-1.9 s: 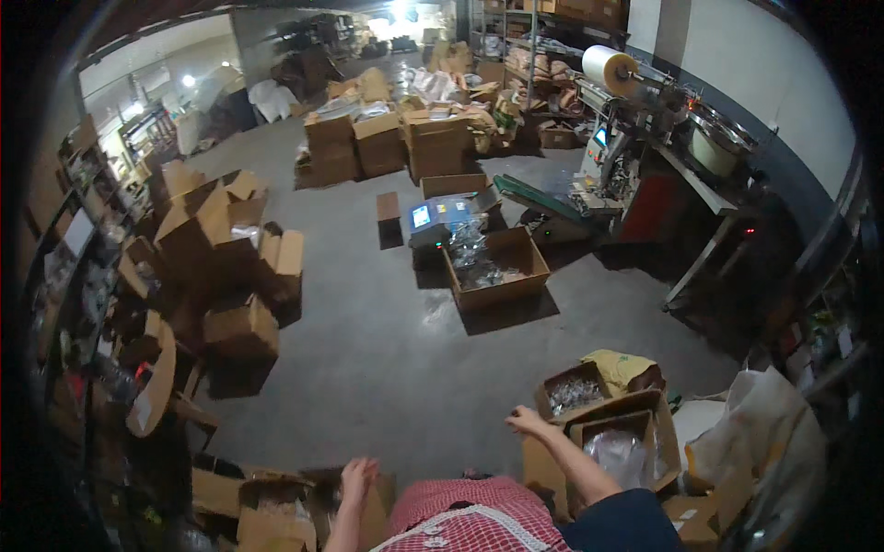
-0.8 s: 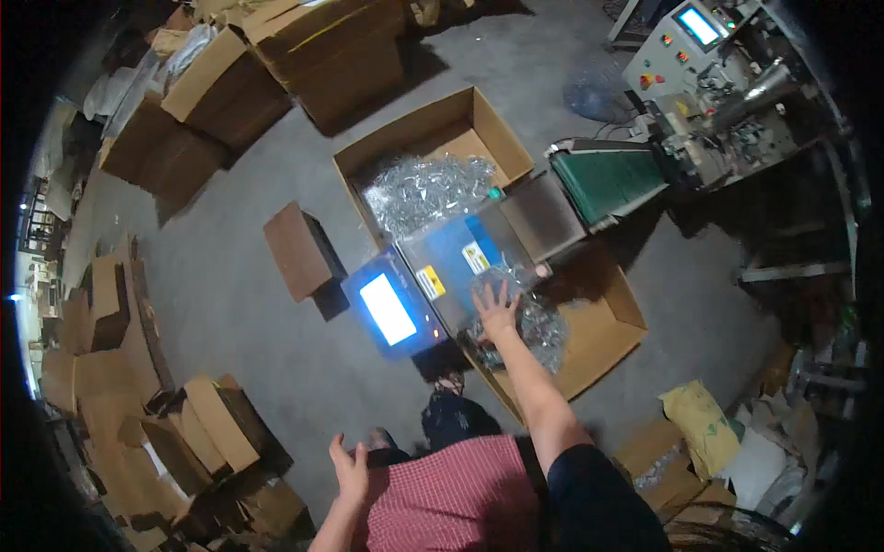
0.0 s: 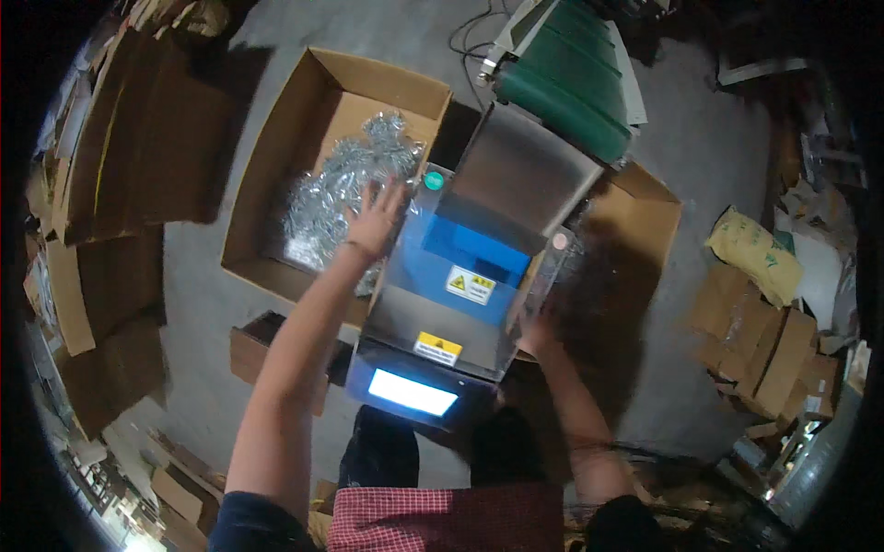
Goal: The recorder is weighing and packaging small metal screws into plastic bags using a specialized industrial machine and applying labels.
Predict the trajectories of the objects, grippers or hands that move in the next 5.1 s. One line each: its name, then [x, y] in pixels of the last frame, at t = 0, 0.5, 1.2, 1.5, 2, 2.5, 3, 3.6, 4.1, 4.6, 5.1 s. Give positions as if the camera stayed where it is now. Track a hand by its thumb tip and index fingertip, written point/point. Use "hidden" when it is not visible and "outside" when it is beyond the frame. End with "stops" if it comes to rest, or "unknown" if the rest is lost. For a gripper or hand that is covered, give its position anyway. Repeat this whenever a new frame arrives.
small clear bag of screws: hidden hidden [541, 262] [433, 245] [433, 245] hidden hidden hidden hidden hidden hidden
small clear bag of screws: hidden hidden hidden hidden hidden [571, 267] [545, 230] [533, 259] [532, 336] [531, 360] [522, 366]
left hand: [383, 228]/[402, 186] [317, 261]/[322, 233] [379, 427]/[379, 417] [451, 476]/[446, 464] [453, 471]/[454, 467] [425, 466]/[431, 462] [433, 470]/[440, 466] [435, 469]/[440, 464] [433, 435]/[427, 413] [410, 443]/[408, 429] [416, 436]/[411, 423]
right hand: [520, 332]/[527, 301] [565, 346]/[569, 329] [586, 293]/[575, 285] [531, 303]/[552, 271] [574, 328]/[580, 329] [597, 294]/[593, 295] [567, 259]/[561, 261] [554, 292]/[547, 295] [537, 371]/[533, 374] [533, 397]/[535, 398] [521, 402]/[522, 401]

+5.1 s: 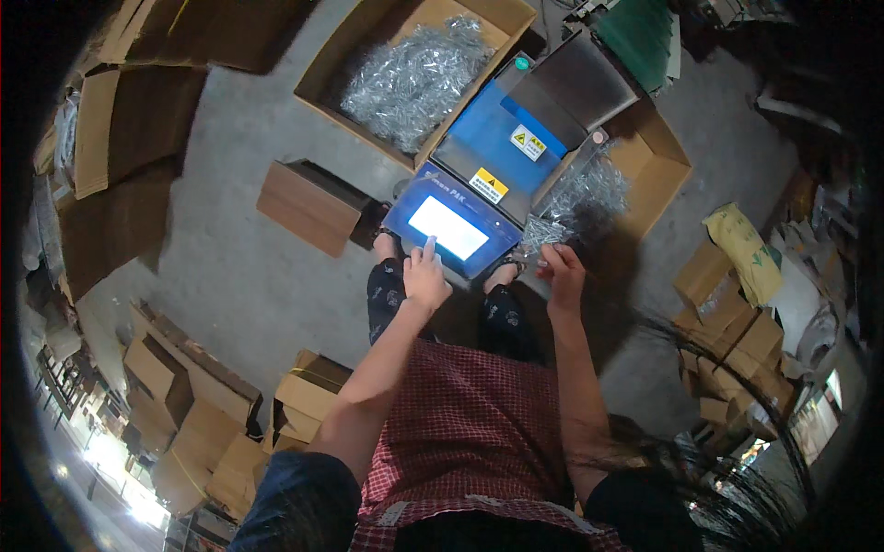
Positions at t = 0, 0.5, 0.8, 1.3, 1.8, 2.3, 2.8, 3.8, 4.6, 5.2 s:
small clear bag of screws: [543, 235] [544, 238] [544, 239] [544, 198] [546, 215] [543, 213] [540, 111] stops
left hand: [438, 278]/[436, 265] [437, 275]/[436, 262] [430, 281]/[429, 271] [451, 313]/[452, 297] [461, 296]/[462, 282] [450, 285]/[449, 271] [425, 284]/[429, 270] [407, 141]/[416, 137] [420, 138]/[414, 117] [403, 80]/[415, 49]
right hand: [548, 248]/[549, 250] [547, 252]/[548, 254] [551, 247]/[550, 249] [558, 207]/[552, 209] [555, 227]/[548, 230] [553, 222]/[546, 225] [587, 172]/[583, 164] [603, 243]/[608, 231] [540, 209]/[548, 178] [578, 223]/[588, 212]

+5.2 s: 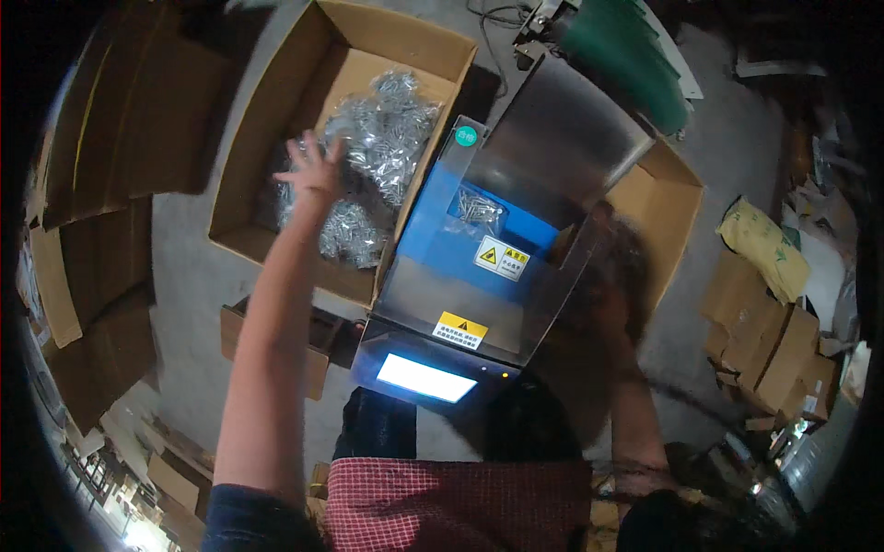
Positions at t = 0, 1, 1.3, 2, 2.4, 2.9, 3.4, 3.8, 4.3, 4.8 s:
handful of clear screw bags: hidden [520, 457] [470, 462] [453, 504] [461, 519] [459, 506] [455, 498] [455, 491] stops
small clear bag of screws: hidden hidden [613, 433] [506, 344] [506, 344] [506, 344] hidden hidden hidden hidden
small clear bag of screws: hidden hidden hidden [434, 509] [461, 491] [549, 442] [508, 450] [560, 353] [584, 329] [568, 327]
left hand: [331, 182]/[336, 137] [514, 452]/[534, 431] [463, 456]/[483, 435] [453, 494]/[473, 471] [456, 510]/[484, 486] [455, 493]/[471, 494] [452, 478]/[463, 488] [451, 475]/[469, 470] [445, 483]/[465, 459] [447, 478]/[464, 460]
right hand: [584, 298]/[593, 281] [544, 476]/[549, 436] [589, 403]/[588, 357] [476, 425]/[471, 401] [478, 463]/[483, 457] [561, 401]/[565, 407] [528, 414]/[528, 414] [591, 321]/[574, 315] [602, 310]/[588, 305] [590, 312]/[576, 304]

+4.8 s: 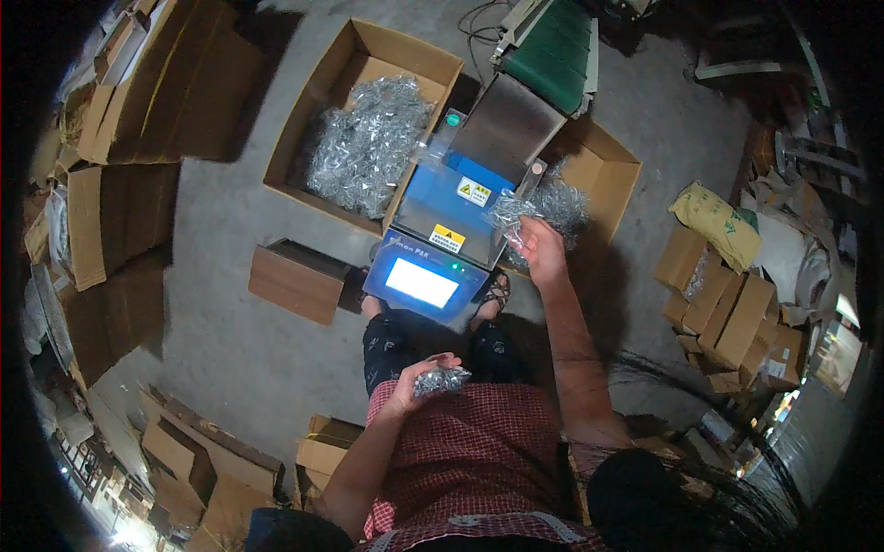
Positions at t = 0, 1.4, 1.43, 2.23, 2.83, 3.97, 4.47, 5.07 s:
handful of clear screw bags: [441, 381] [416, 354] [417, 354] [452, 283] [464, 235] [472, 313] [455, 352] [457, 342]
small clear bag of screws: [508, 211] [461, 162] [461, 162] hidden hidden hidden hidden hidden
small clear bag of screws: hidden [521, 204] [520, 202] [482, 168] [482, 168] hidden hidden hidden
small clear bag of screws: hidden hidden hidden hidden hidden hidden [544, 201] [450, 182]
left hand: [437, 366]/[450, 356] [402, 334]/[422, 344] [404, 334]/[423, 344] [444, 282]/[435, 273] [460, 232]/[453, 226] [456, 284]/[485, 290] [440, 326]/[470, 331] [448, 298]/[476, 314]
right hand: [529, 219]/[520, 216] [538, 199]/[527, 200] [538, 197]/[526, 197] [523, 256]/[527, 242] [533, 266]/[537, 245] [557, 264]/[546, 260] [546, 220]/[541, 206] [482, 305]/[482, 298]

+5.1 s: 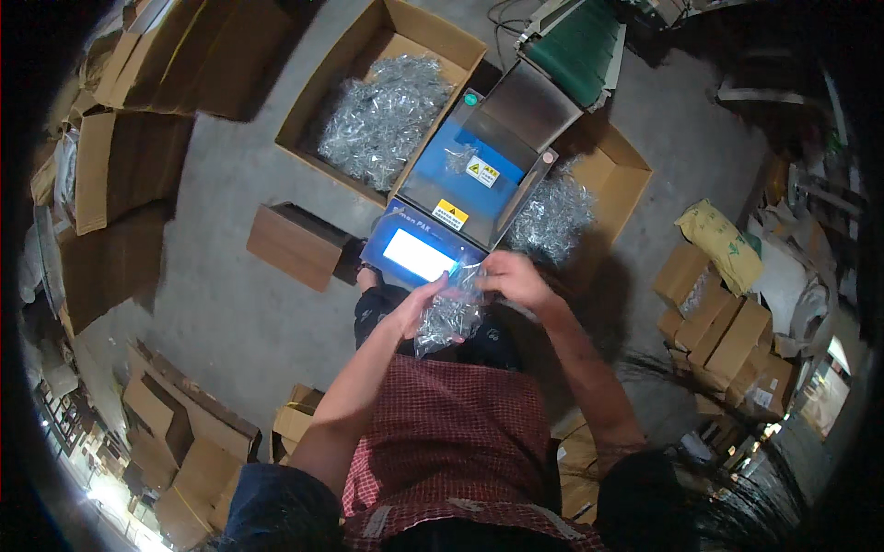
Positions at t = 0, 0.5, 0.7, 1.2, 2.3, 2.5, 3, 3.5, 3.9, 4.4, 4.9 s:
handful of clear screw bags: [447, 319] [444, 327] [444, 330] [443, 325] [442, 337] [444, 339] [443, 337] [431, 338] [429, 330] [425, 325] [428, 314]
small clear bag of screws: [470, 280] [520, 191] [523, 183] [521, 175] [479, 149] [479, 149] hidden hidden hidden hidden hidden
small clear bag of screws: hidden hidden hidden hidden [533, 252] [530, 252] [523, 217] [494, 143] [494, 143] [494, 143] hidden
small clear bag of screws: hidden hidden hidden hidden hidden hidden hidden [469, 319] [510, 265] [516, 223] [468, 150]
left hand: [444, 272]/[470, 293] [448, 308]/[469, 300] [449, 315]/[470, 303] [446, 304]/[462, 300] [452, 327]/[465, 312] [452, 330]/[464, 317] [449, 328]/[463, 315] [448, 319]/[461, 306] [431, 317]/[451, 301] [424, 312]/[443, 291] [421, 302]/[436, 276]
right hand: [477, 284]/[478, 277] [542, 197]/[538, 204] [543, 191]/[540, 197] [541, 185]/[534, 185] [543, 247]/[549, 254] [547, 245]/[547, 253] [548, 218]/[544, 218] [472, 314]/[480, 315] [521, 259]/[529, 268] [522, 230]/[527, 236] [445, 305]/[450, 310]

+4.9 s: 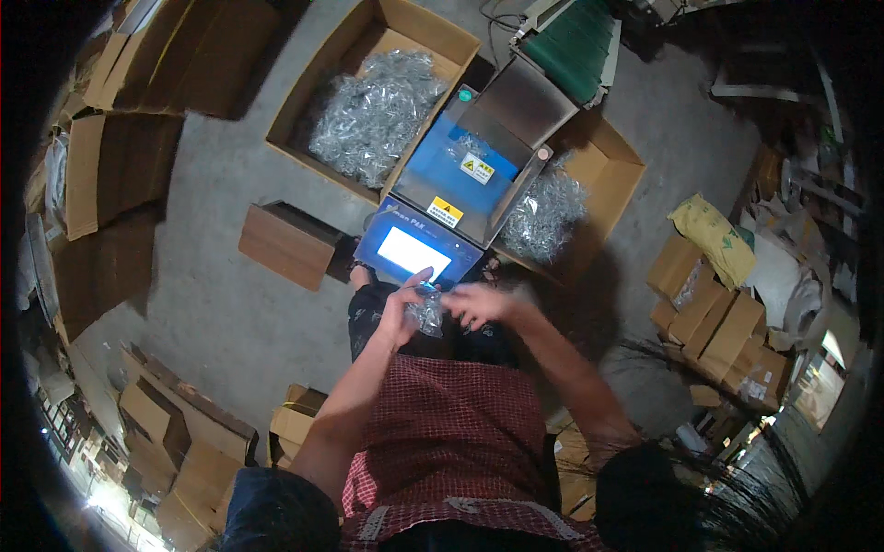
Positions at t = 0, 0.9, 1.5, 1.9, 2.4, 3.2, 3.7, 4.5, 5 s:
handful of clear screw bags: [425, 312] [435, 293] [418, 260] [404, 242] [403, 250] [486, 161] hidden hidden hidden
small clear bag of screws: hidden [461, 255] [469, 225] [448, 156] [448, 156] hidden hidden hidden hidden
small clear bag of screws: hidden hidden hidden hidden hidden hidden hidden [326, 137] [292, 130]
left hand: [419, 301]/[434, 273] [446, 267]/[446, 261] [422, 250]/[429, 226] [372, 220]/[396, 192] [338, 213]/[388, 195] [373, 272]/[379, 263] [395, 291]/[396, 281] [308, 214]/[317, 212] [276, 151]/[289, 147]
right hand: [442, 303]/[448, 307] [475, 270]/[473, 249] [494, 208]/[483, 196] [450, 221]/[435, 224] [430, 255]/[417, 251] [520, 177]/[502, 174] [404, 122]/[400, 113] [335, 128]/[340, 121] [302, 120]/[301, 107]

